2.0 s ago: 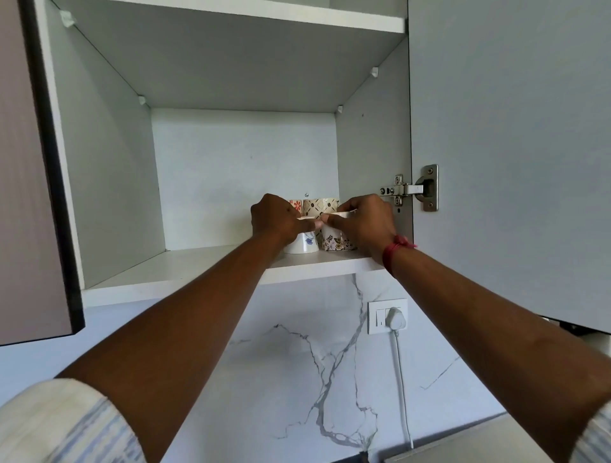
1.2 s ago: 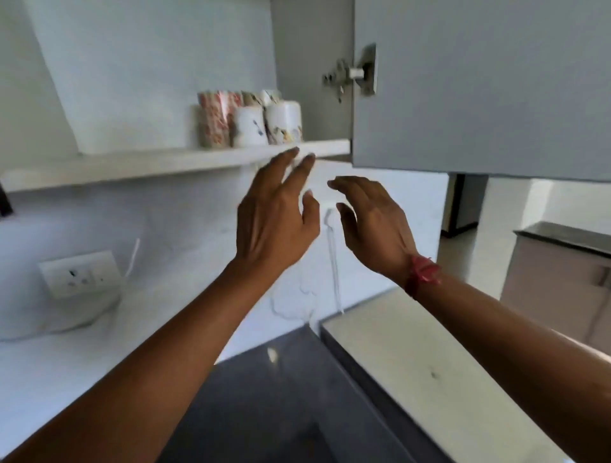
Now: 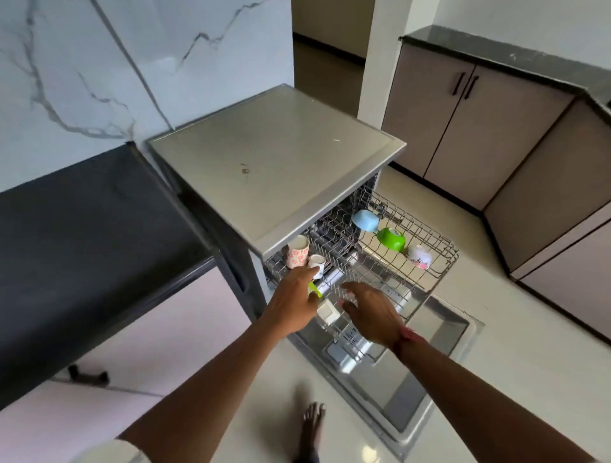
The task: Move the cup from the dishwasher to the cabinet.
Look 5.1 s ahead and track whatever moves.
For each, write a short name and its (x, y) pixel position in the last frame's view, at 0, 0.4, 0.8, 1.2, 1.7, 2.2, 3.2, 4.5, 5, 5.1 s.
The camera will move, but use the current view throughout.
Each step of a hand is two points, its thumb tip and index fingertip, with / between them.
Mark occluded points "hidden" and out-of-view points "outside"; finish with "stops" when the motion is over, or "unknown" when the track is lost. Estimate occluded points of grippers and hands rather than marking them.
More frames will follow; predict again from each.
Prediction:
red flower-patterned mug: (298, 252) (298, 252) (304, 246) (304, 245) (318, 270) (208, 260) hidden outside outside outside
small white cup with dark sprig: (316, 265) (316, 265) (316, 261) (322, 256) (349, 263) (285, 216) hidden outside outside outside
left hand: (316, 294)/(317, 266) (308, 262)/(302, 236) (312, 248)/(302, 236) (306, 245)/(302, 242) (327, 283)/(323, 268) (239, 277)/(207, 231) unknown
right hand: (341, 300)/(340, 285) (324, 270)/(327, 259) (311, 266)/(315, 253) (316, 257)/(324, 249) (340, 271)/(352, 257) (272, 237)/(284, 201) unknown

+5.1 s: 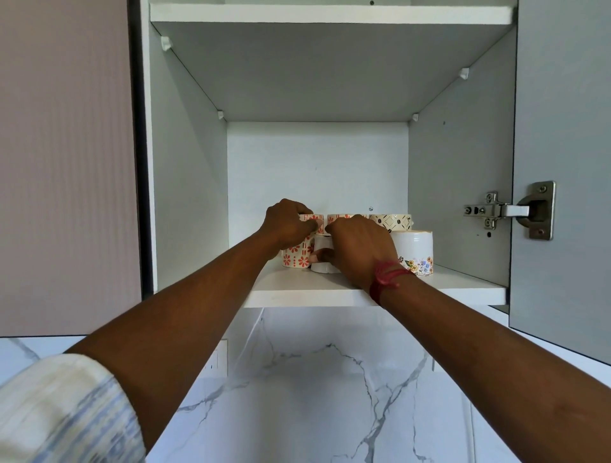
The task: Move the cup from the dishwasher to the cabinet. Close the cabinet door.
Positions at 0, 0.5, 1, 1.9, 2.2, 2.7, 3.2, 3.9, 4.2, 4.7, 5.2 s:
cabinet door with paper drawing: (563, 172) (563, 172) (563, 172) (563, 172) (563, 172) (563, 172) (563, 172) outside outside (392, 78) (357, 131)
left hand: (317, 218)/(312, 214) (296, 245)/(288, 213) outside unknown
right hand: (311, 248)/(328, 232) (386, 221)/(387, 225) outside unknown

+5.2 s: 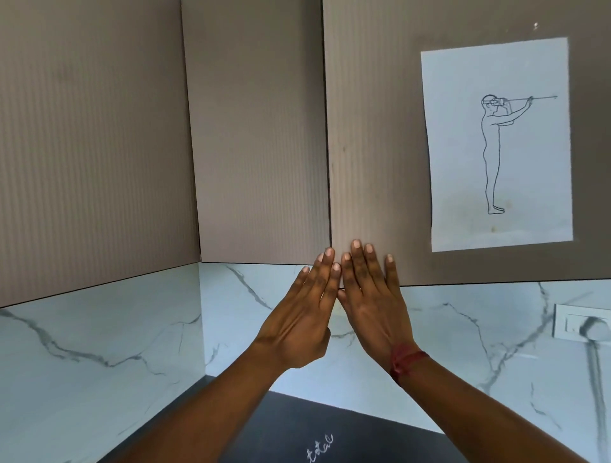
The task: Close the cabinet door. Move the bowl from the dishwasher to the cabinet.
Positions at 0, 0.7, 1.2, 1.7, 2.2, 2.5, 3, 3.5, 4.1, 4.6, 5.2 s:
cabinet door with paper drawing: (468, 141) (417, 160) stops
ribbed brown cabinet door: (260, 132) (260, 132) (260, 132) (236, 167) (193, 173) (141, 172) (81, 159) (158, 78) (240, 61) stops
left hand: (322, 321)/(334, 265) (297, 297)/(288, 257) (246, 272)/(247, 267) (240, 254)/(241, 253) (200, 271)/(216, 260) (154, 301)/(120, 278) (157, 390)/(130, 305) outside/(218, 347) outside/(316, 371) unknown
right hand: (340, 293)/(350, 248) (309, 283)/(315, 253) (264, 287)/(268, 262) (253, 276)/(261, 254) (195, 288)/(202, 265) (167, 313)/(172, 276) (127, 339)/(129, 287) (199, 386)/(231, 315) outside/(399, 363) unknown

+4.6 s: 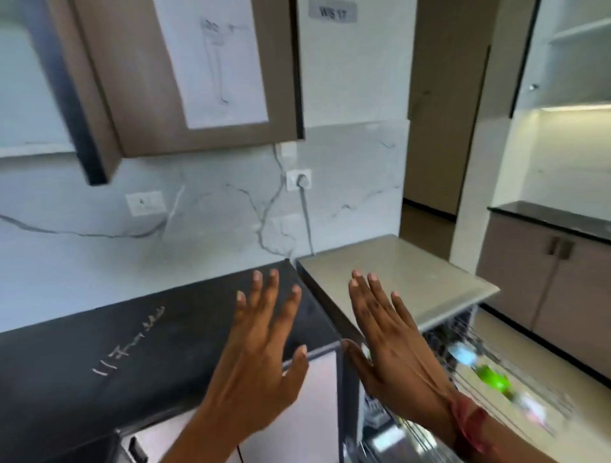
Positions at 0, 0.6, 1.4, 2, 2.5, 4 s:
lime green square bowl: hidden (416, 414) (416, 414) (422, 406) (447, 373) outside
white square bowl: hidden (475, 421) (448, 421) (433, 422) (477, 384) (14, 159)
left hand: (307, 345)/(296, 284) outside/(506, 451) (421, 420)/(408, 398) (421, 416)/(410, 392) (461, 395)/(431, 359) outside
right hand: (345, 336)/(355, 280) outside/(544, 453) (434, 439)/(421, 426) (443, 433)/(438, 422) (478, 412)/(479, 377) (12, 177)/(23, 163)

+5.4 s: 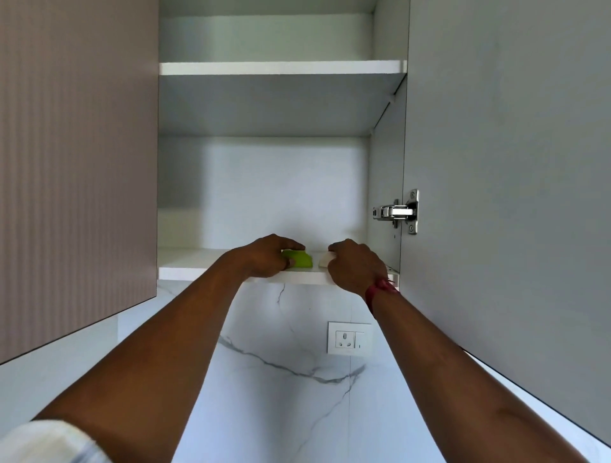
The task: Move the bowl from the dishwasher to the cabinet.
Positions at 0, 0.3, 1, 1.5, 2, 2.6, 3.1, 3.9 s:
lime green square bowl: (298, 260) (303, 258) (311, 271) stops
white square bowl: (327, 260) (328, 258) (359, 274) stops
left hand: (292, 259)/(304, 246) (295, 259)/(302, 230) (363, 431)/(362, 366) unknown
right hand: (339, 261)/(331, 255) (341, 266)/(338, 235) outside/(418, 417) unknown

